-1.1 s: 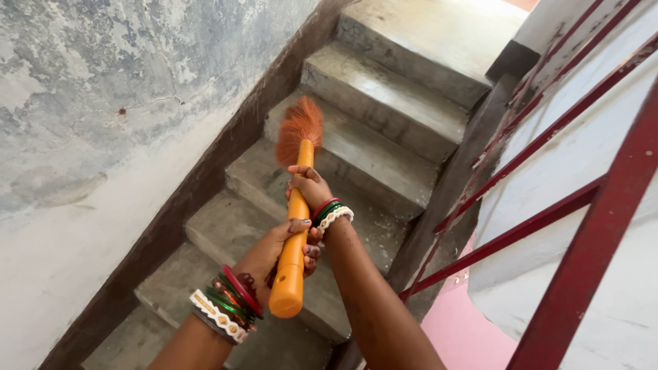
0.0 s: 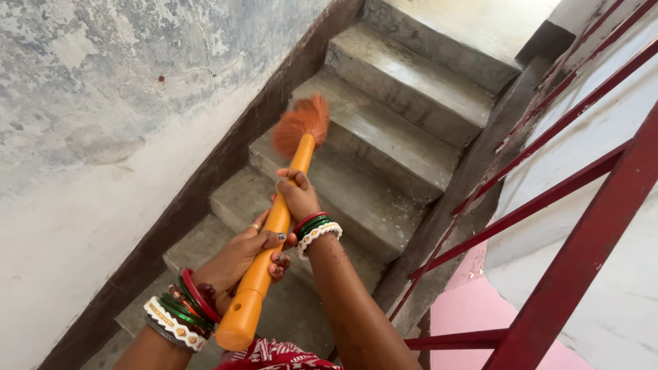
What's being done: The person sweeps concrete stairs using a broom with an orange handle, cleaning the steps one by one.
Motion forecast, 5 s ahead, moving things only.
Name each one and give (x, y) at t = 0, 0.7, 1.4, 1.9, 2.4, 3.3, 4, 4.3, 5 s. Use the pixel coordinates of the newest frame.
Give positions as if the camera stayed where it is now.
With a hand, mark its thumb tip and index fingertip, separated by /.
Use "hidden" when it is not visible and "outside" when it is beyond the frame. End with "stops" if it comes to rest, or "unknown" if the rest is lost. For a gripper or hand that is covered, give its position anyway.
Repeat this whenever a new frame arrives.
broom with orange handle: (288, 197) (347, 212) (306, 185) (361, 209) (313, 194) (356, 220) (348, 191) (366, 208) (329, 193)
left hand: (278, 235)/(280, 205) (329, 233)/(337, 238) (307, 216)/(314, 213) (344, 225)/(351, 234) (314, 229)/(317, 214) (330, 257)/(334, 237) (330, 245)/(338, 224) (336, 245)/(349, 246) (326, 240)/(334, 220)
right hand: (283, 183)/(280, 174) (343, 202)/(344, 194) (298, 167)/(296, 158) (355, 197)/(355, 190) (301, 189)/(298, 180) (344, 216)/(343, 208) (337, 185)/(335, 176) (350, 205)/(350, 197) (320, 183)/(317, 173)

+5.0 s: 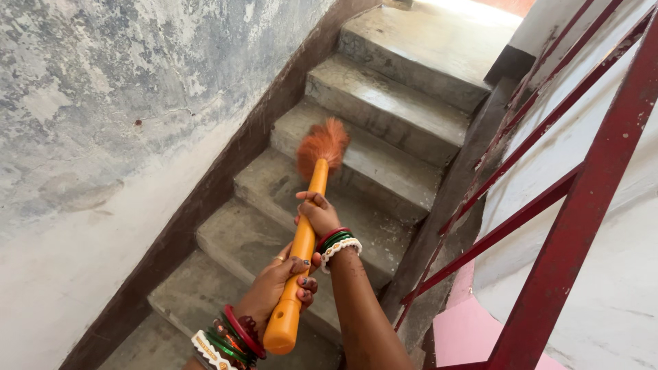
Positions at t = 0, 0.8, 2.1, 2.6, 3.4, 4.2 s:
broom with orange handle: (309, 216) (333, 234) (304, 229) (342, 222) (313, 223) (236, 270)
left hand: (306, 263)/(314, 243) (313, 276)/(321, 274) (292, 277)/(294, 285) (320, 266)/(319, 279) (287, 264)/(286, 268) (200, 333)/(198, 339)
right hand: (302, 206)/(299, 197) (323, 235)/(323, 225) (297, 226)/(295, 217) (335, 217)/(336, 207) (320, 210)/(321, 202) (249, 252)/(251, 240)

